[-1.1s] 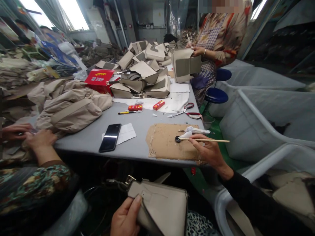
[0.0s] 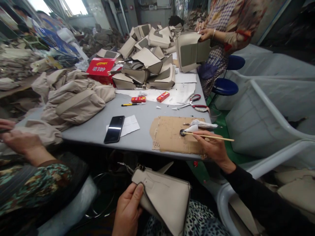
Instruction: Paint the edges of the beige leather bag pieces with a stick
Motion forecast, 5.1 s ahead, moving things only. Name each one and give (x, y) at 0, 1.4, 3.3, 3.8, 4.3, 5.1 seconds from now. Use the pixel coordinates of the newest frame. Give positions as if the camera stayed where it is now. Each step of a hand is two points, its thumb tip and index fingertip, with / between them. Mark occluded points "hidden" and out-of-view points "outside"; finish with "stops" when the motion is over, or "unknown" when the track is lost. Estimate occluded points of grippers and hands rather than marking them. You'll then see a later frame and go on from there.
beige leather bag: (165, 197) (169, 211) hidden hidden hidden (172, 203)
thin wooden stick: (208, 136) (168, 169) (200, 156) (208, 138) (204, 137) (200, 150)
left hand: (143, 185)/(145, 188) (142, 193)/(144, 202) unknown
right hand: (194, 136)/(192, 134) (158, 177)/(157, 178) (186, 156)/(184, 156) (195, 136)/(192, 135) (192, 136)/(189, 136) (188, 151)/(187, 152)

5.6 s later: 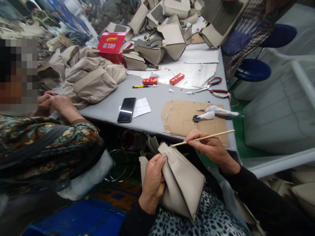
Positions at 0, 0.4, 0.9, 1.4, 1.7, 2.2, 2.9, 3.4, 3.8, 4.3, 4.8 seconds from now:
beige leather bag: (181, 182) (181, 182) (181, 182) (182, 183) (182, 183) (183, 184) (182, 185) (177, 179) (172, 182) (157, 209) (161, 208)
thin wooden stick: (203, 138) (204, 139) (203, 141) (201, 144) (200, 145) (201, 144) (199, 145) (201, 139) (184, 124) (180, 127) (180, 127)
left hand: (167, 154)/(167, 160) (168, 154)/(167, 160) (166, 155)/(167, 160) (168, 154)/(169, 157) (168, 155)/(169, 158) (169, 156)/(169, 161) (170, 156)/(169, 160) (162, 155)/(163, 157) (156, 159)/(157, 161) (144, 171)/(149, 168) (151, 171)/(156, 169)
right hand: (190, 142)/(186, 143) (191, 143)/(188, 144) (191, 145)/(189, 146) (189, 148)/(186, 148) (188, 149)/(186, 150) (188, 148)/(186, 150) (187, 149)/(186, 150) (192, 134)/(184, 131) (185, 118)/(185, 120) (153, 162)/(149, 162) (157, 163)/(155, 167)

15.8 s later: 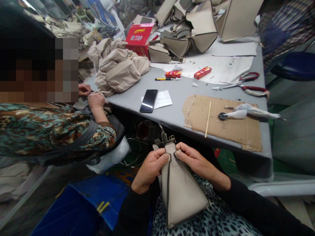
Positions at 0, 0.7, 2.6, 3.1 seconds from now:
thin wooden stick: (208, 119) (208, 119) (204, 122) (216, 108)
left hand: (170, 155)/(176, 154) (164, 160)/(171, 152) unknown
right hand: (176, 152)/(175, 157) (173, 152)/(167, 152) (208, 112)/(209, 113) (211, 105)/(209, 107)

